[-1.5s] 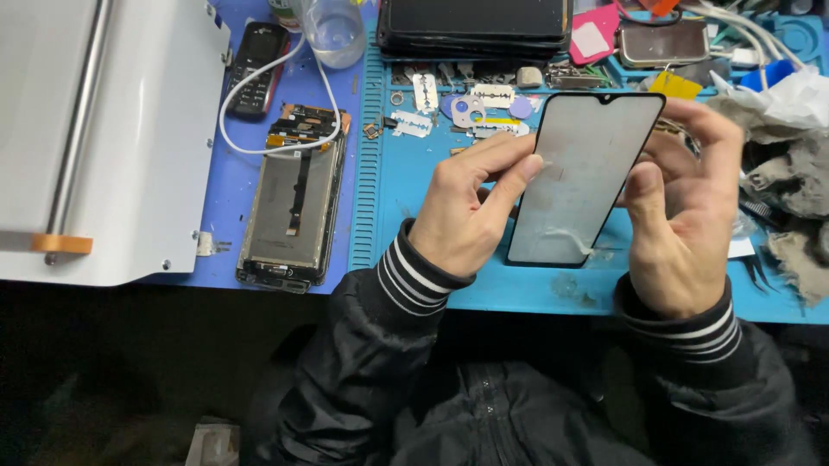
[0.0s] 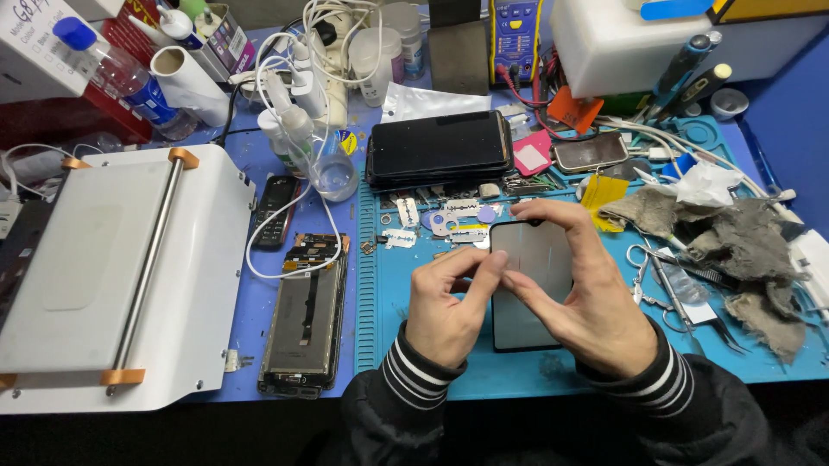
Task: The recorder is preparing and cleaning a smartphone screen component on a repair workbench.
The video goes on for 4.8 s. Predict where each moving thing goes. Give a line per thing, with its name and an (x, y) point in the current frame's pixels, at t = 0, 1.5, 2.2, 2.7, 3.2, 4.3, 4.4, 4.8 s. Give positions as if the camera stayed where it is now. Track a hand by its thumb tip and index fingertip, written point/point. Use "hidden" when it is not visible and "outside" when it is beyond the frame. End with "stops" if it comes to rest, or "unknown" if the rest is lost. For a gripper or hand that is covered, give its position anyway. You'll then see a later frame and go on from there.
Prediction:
left hand: (502, 256)/(507, 282) (516, 287)/(515, 266) (526, 299)/(514, 260) (513, 271)/(511, 266) (507, 259)/(498, 279) (531, 300)/(506, 272) (539, 306)/(511, 267) (507, 269)/(494, 277)
right hand: (505, 272)/(520, 212) (506, 265)/(528, 207) (509, 265)/(527, 208) (512, 252)/(523, 215) (509, 296)/(512, 212) (512, 258)/(531, 215) (514, 268)/(531, 213) (507, 287)/(516, 214)

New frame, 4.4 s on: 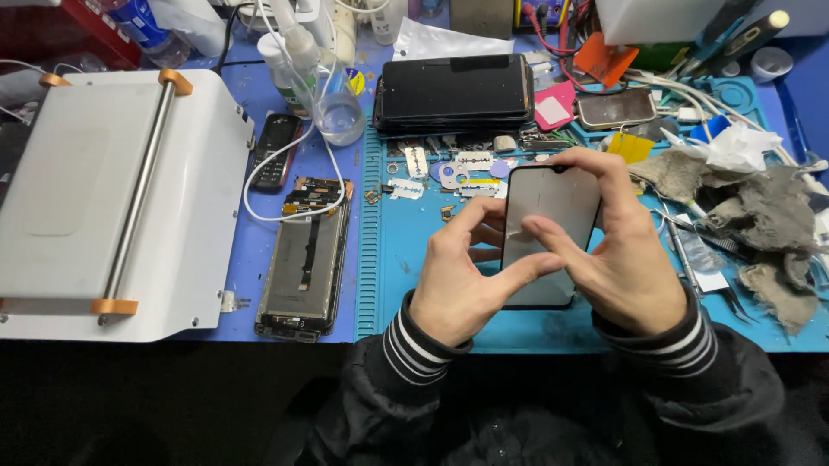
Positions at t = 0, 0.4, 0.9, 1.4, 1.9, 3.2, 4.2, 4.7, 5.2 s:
left hand: (560, 261)/(531, 220) (527, 221)/(512, 229) (535, 226)/(529, 221) (517, 233)/(516, 230) (522, 215)/(525, 224) (531, 240)/(539, 212) (509, 230)/(525, 212) (518, 218)/(528, 223) (517, 241)/(536, 237)
right hand: (533, 222)/(559, 163) (527, 240)/(545, 161) (530, 229)/(549, 162) (518, 218)/(548, 163) (526, 245)/(547, 169) (536, 223)/(553, 168) (518, 258)/(548, 157) (520, 237)/(595, 133) (530, 229)/(556, 195)

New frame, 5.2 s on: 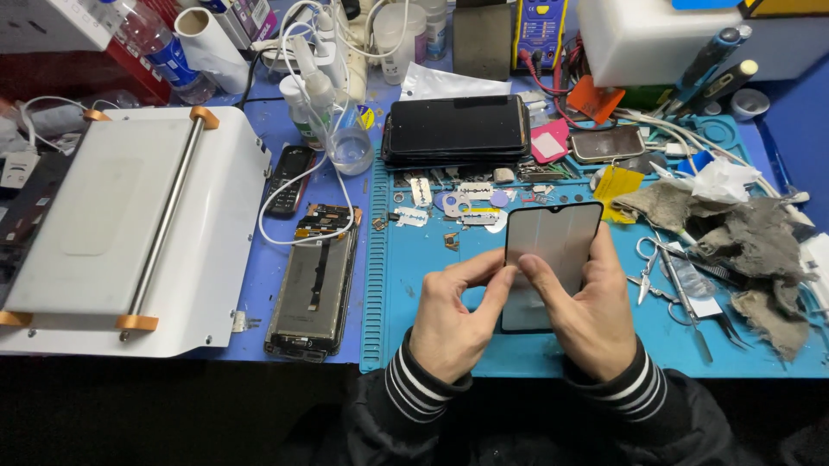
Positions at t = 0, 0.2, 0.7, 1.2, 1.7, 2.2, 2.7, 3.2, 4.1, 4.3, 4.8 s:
left hand: (514, 268)/(532, 264) (514, 272)/(532, 249) (506, 267)/(523, 259) (507, 255)/(521, 261) (536, 295)/(534, 266) (514, 268)/(526, 256) (514, 254)/(530, 257) (510, 280)/(523, 259) (502, 287)/(511, 278) (505, 273)/(516, 269) (509, 279)/(510, 282)
right hand: (527, 257)/(551, 225) (524, 260)/(552, 219) (515, 258)/(546, 217) (518, 278)/(548, 238) (516, 263)/(554, 223) (522, 259)/(552, 221) (519, 268)/(552, 223) (515, 257)/(543, 219) (518, 262)/(542, 220) (517, 271)/(539, 216) (525, 259)/(548, 218)

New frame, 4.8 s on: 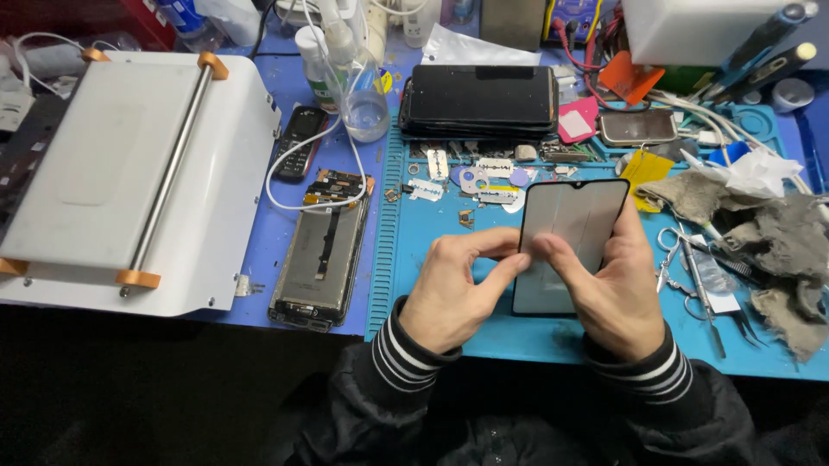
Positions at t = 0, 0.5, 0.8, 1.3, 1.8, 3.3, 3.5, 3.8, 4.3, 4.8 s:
left hand: (528, 257)/(528, 260) (531, 240)/(534, 240) (535, 260)/(545, 245) (545, 244)/(539, 245) (566, 284)/(553, 241) (545, 257)/(553, 248) (565, 293)/(546, 239) (536, 238)/(542, 246) (541, 258)/(552, 246) (540, 246)/(537, 252)
right hand: (545, 237)/(572, 195) (542, 256)/(563, 191) (545, 234)/(569, 187) (549, 260)/(574, 192) (538, 246)/(571, 197) (543, 244)/(577, 192) (544, 250)/(577, 200) (541, 260)/(574, 192) (541, 252)/(577, 196) (542, 261)/(571, 205)

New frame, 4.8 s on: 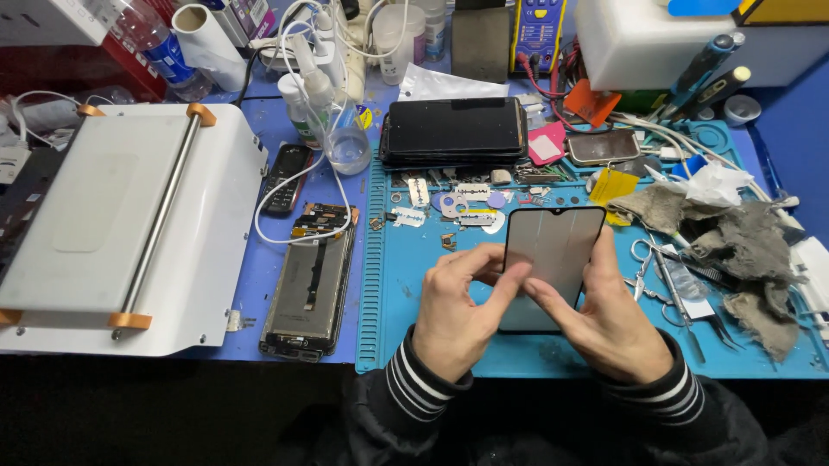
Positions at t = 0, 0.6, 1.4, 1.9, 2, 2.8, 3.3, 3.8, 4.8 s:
left hand: (527, 266)/(525, 273) (545, 307)/(536, 266) (521, 295)/(522, 264) (515, 264)/(518, 268) (518, 268)/(519, 267) (521, 269)/(522, 268) (516, 259)/(520, 272) (517, 292)/(525, 266) (530, 307)/(526, 276)
right hand: (531, 280)/(557, 227) (532, 277)/(564, 225) (528, 266)/(556, 220) (534, 292)/(553, 223) (528, 304)/(552, 230) (539, 305)/(551, 224) (529, 285)/(560, 234) (521, 271)/(555, 230) (517, 271)/(556, 231)

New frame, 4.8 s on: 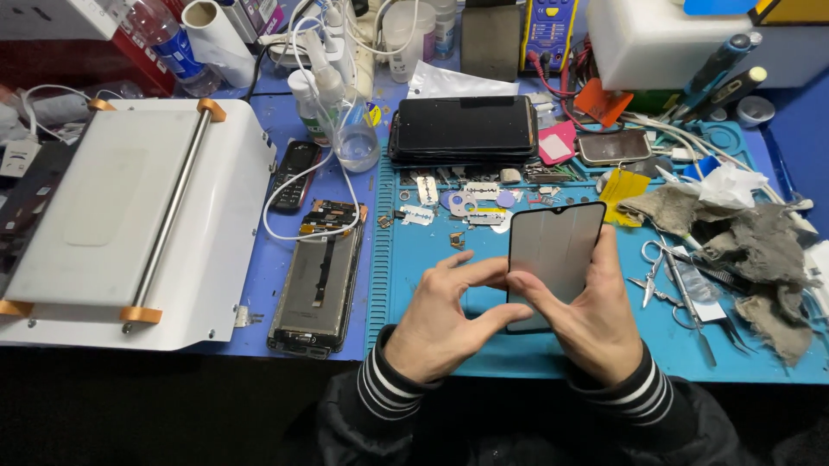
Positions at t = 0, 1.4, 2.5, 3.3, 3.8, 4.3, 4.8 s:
left hand: (530, 310)/(526, 279) (515, 283)/(522, 282) (537, 322)/(523, 296) (524, 313)/(529, 278) (522, 275)/(533, 286) (525, 285)/(527, 289) (522, 282)/(532, 287)
right hand: (517, 274)/(556, 233) (514, 270)/(552, 221) (507, 277)/(549, 230) (516, 278)/(544, 228) (523, 284)/(549, 233) (595, 265)/(563, 248) (656, 320)/(644, 310)

